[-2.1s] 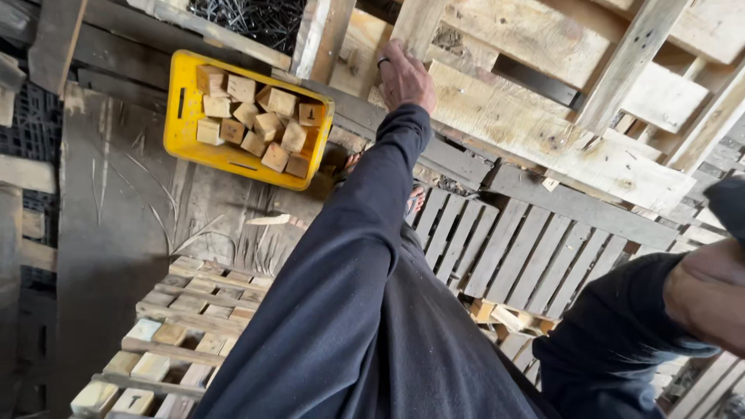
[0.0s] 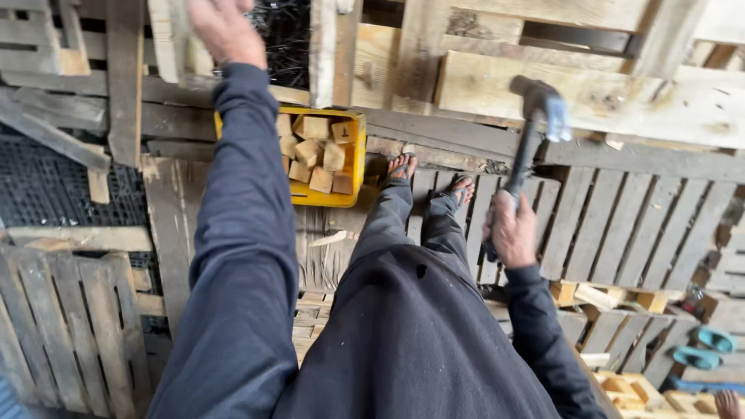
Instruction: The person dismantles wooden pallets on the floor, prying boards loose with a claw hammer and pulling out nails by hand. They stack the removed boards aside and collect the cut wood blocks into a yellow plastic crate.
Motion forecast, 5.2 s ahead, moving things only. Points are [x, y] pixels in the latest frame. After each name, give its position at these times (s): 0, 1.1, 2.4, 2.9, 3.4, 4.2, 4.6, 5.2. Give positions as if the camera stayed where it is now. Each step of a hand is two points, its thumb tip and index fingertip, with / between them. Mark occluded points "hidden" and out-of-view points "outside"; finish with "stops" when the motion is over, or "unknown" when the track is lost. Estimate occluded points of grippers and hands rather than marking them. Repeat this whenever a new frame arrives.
claw hammer with black handle: [529, 142] [510, 147] [505, 164] [506, 164] [542, 170] outside [608, 133] outside
steel nail: hidden hidden [460, 82] [471, 93] hidden hidden hidden hidden
left hand: outside [394, 83]/[400, 74] [460, 92]/[460, 83] [468, 99]/[470, 87] [446, 122]/[447, 39] [451, 114]/[453, 37] [455, 112]/[452, 38] [451, 119]/[448, 45]
right hand: [501, 194]/[495, 205] [487, 189]/[482, 195] [488, 200]/[485, 207] [488, 210]/[487, 217] [509, 213]/[508, 212] [686, 269]/[639, 236] [574, 219]/[557, 220] outside

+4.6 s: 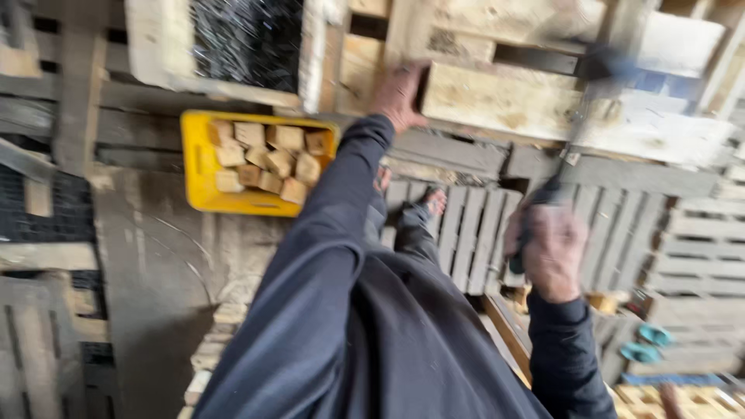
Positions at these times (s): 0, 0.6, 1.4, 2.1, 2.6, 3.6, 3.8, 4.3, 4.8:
claw hammer with black handle: [573, 140] [695, 254] [472, 165] [531, 125] [579, 43] [593, 64] stops
pale board with attached blocks: [576, 116] [576, 116] [576, 116] [596, 122] [577, 127] [568, 139] [557, 143] [555, 148] [584, 150]
left hand: [433, 124]/[431, 57] [429, 130]/[427, 63] [425, 127]/[430, 65] [437, 82]/[436, 49] [475, 84]/[459, 81] outside outside outside [520, 156]/[502, 123]
right hand: [545, 217]/[530, 219] [718, 254]/[695, 237] [468, 211]/[463, 214] [528, 178]/[531, 178] [613, 81]/[626, 55] [571, 86]/[568, 96] [571, 91]/[570, 99] [567, 103]/[566, 112] [550, 112]/[550, 119]

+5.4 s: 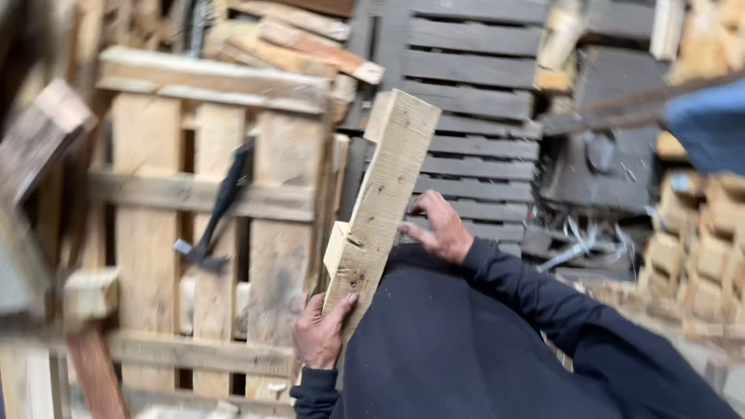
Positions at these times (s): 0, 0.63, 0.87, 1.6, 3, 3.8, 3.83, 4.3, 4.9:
pale board with attached blocks: [372, 221] [562, 230] [616, 278] outside outside outside outside outside outside
left hand: [351, 295]/[339, 289] [496, 222]/[480, 208] [566, 243]/[552, 226] outside outside outside outside outside [627, 323]/[608, 308]
right hand: [402, 225]/[412, 209] [550, 239]/[530, 230] [589, 290]/[581, 279] outside outside outside outside outside [626, 356]/[619, 346]

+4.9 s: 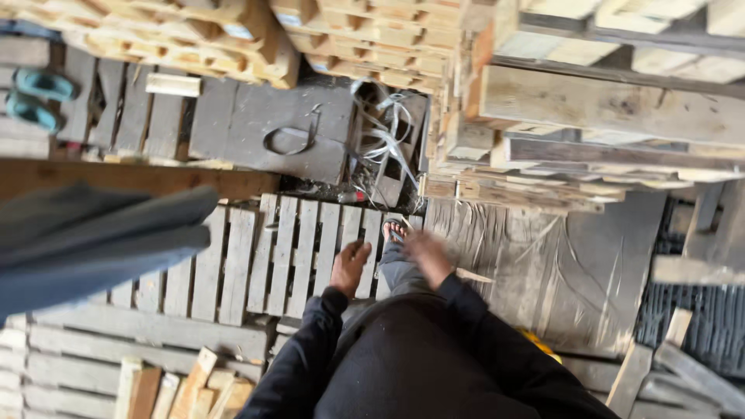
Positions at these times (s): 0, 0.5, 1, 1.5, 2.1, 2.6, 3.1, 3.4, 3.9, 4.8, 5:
pale wooden block: hidden hidden [424, 365] [424, 365] [424, 365] [424, 365] [424, 365] [424, 365] [424, 365] [433, 377] [447, 377]
wooden block with dark mark: hidden hidden [414, 390] [414, 390] [414, 390] [414, 390] [414, 390] [414, 390] [414, 390] [428, 398] [434, 393]
left hand: [368, 242]/[364, 239] [277, 304]/[271, 292] [245, 395]/[249, 388] outside/[266, 415] outside outside outside [399, 391]/[422, 385] [433, 378]/[453, 390] [438, 388]/[455, 388] [449, 396]/[465, 391]
right hand: [408, 235]/[403, 233] [283, 265]/[280, 259] [245, 373]/[248, 370] [221, 379]/[227, 371] outside outside [312, 406]/[315, 399] [349, 393]/[348, 387] [420, 396]/[430, 412] [430, 389]/[427, 406] [436, 381]/[435, 397]

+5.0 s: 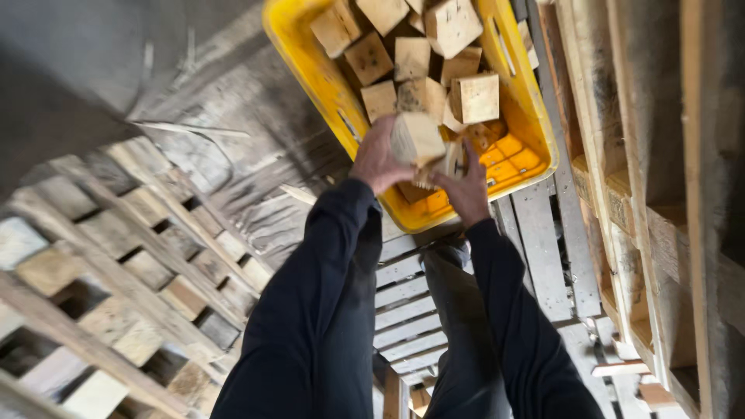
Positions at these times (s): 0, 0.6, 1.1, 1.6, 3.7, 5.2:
pale wooden block: [417, 137] outside outside hidden hidden hidden
wooden block with dark mark: [451, 163] outside outside hidden outside outside
light wooden block: [475, 98] [475, 98] [475, 98] [475, 98] hidden [422, 95]
left hand: [427, 173]/[408, 119] outside outside [440, 306]/[426, 265] outside [429, 117]/[404, 67]
right hand: [427, 176]/[466, 135] outside outside [445, 290]/[443, 273] outside [447, 151]/[446, 137]

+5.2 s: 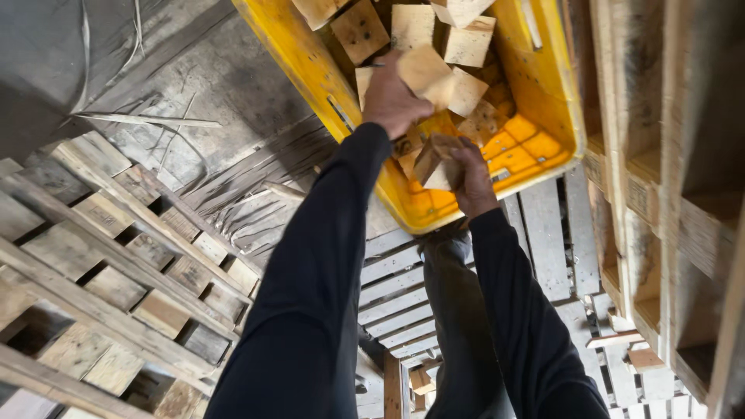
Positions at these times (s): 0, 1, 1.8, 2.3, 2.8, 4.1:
light wooden block: [424, 74] outside hidden hidden outside hidden
brown wooden block: [438, 163] outside outside outside outside hidden
wooden block with printed letters: [445, 176] [445, 176] [445, 176] [445, 176] [445, 176] [407, 129]
tan wooden block: hidden [519, 142] [519, 142] [519, 142] [519, 142] [461, 90]
right hand: [454, 142]/[451, 123] outside outside unknown

